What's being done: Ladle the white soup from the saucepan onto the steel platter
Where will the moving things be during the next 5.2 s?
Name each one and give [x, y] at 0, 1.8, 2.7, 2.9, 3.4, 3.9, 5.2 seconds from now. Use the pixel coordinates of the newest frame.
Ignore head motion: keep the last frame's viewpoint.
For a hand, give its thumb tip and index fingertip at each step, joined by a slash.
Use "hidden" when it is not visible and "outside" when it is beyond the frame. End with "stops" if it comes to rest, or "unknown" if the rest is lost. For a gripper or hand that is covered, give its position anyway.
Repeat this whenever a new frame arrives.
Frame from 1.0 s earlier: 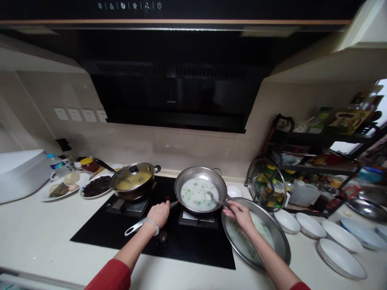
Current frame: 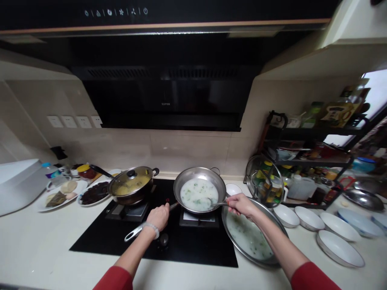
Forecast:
right hand: [228, 204]/[226, 203] [239, 204]/[236, 204] [229, 202]/[226, 203] [229, 202]/[225, 202] [229, 202]/[226, 202] [230, 202]/[226, 203] [233, 201]/[229, 201]

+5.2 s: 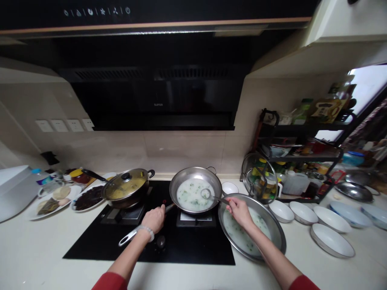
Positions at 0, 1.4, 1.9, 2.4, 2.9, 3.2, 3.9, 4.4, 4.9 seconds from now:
steel ladle with a long handle: [219, 199] [264, 227] [239, 202] [212, 201] [212, 201] [214, 201] [219, 203] [238, 207] [264, 234]
right hand: [228, 200]/[225, 200] [284, 246]/[275, 236] [253, 218]/[250, 211] [221, 209]/[216, 204] [223, 206]/[217, 204] [225, 205]/[219, 203] [232, 208]/[227, 207] [257, 217]/[251, 212] [284, 253]/[275, 244]

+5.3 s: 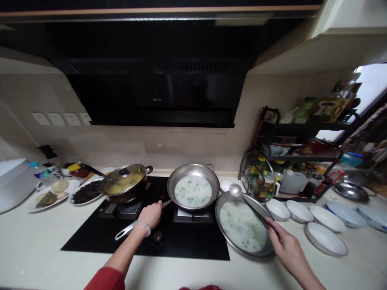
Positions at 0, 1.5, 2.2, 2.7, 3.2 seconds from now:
steel ladle with a long handle: [252, 207] [207, 201] [207, 200] stops
right hand: [269, 229]/[261, 219] [219, 205]/[216, 203] unknown

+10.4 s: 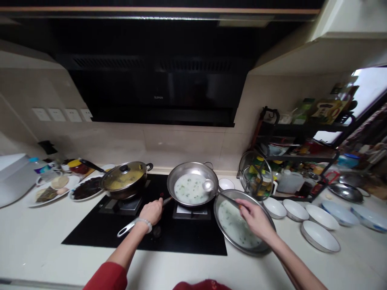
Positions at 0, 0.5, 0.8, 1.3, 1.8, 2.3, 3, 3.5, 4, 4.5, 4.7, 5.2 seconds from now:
steel ladle with a long handle: [225, 197] [209, 198] [209, 197] [211, 195] [213, 196] [235, 199] [258, 216] [227, 194] [216, 195] [211, 196] stops
right hand: [241, 206]/[235, 201] [219, 200]/[213, 201] [222, 199]/[216, 198] [222, 198]/[217, 196] [226, 200]/[221, 199] [254, 209]/[249, 204] [277, 241]/[266, 230] [243, 203]/[237, 199] [226, 200]/[220, 198] [221, 197]/[216, 198] [218, 199]/[212, 201] [221, 197]/[216, 197]

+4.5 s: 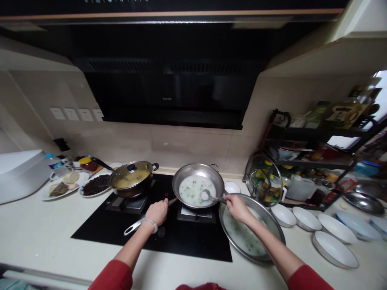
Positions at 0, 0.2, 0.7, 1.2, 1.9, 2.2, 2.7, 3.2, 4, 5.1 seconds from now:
steel ladle with a long handle: [217, 199] [213, 201] [216, 199] [218, 199] [215, 199] [215, 198] [216, 198] [217, 197] [218, 198] [263, 223]
right hand: [227, 200]/[222, 202] [224, 203]/[218, 204] [227, 201]/[221, 201] [230, 201]/[223, 201] [226, 201]/[220, 200] [228, 201]/[222, 199] [227, 201]/[221, 201] [228, 200]/[222, 200] [230, 202]/[226, 201] [279, 234]/[271, 228]

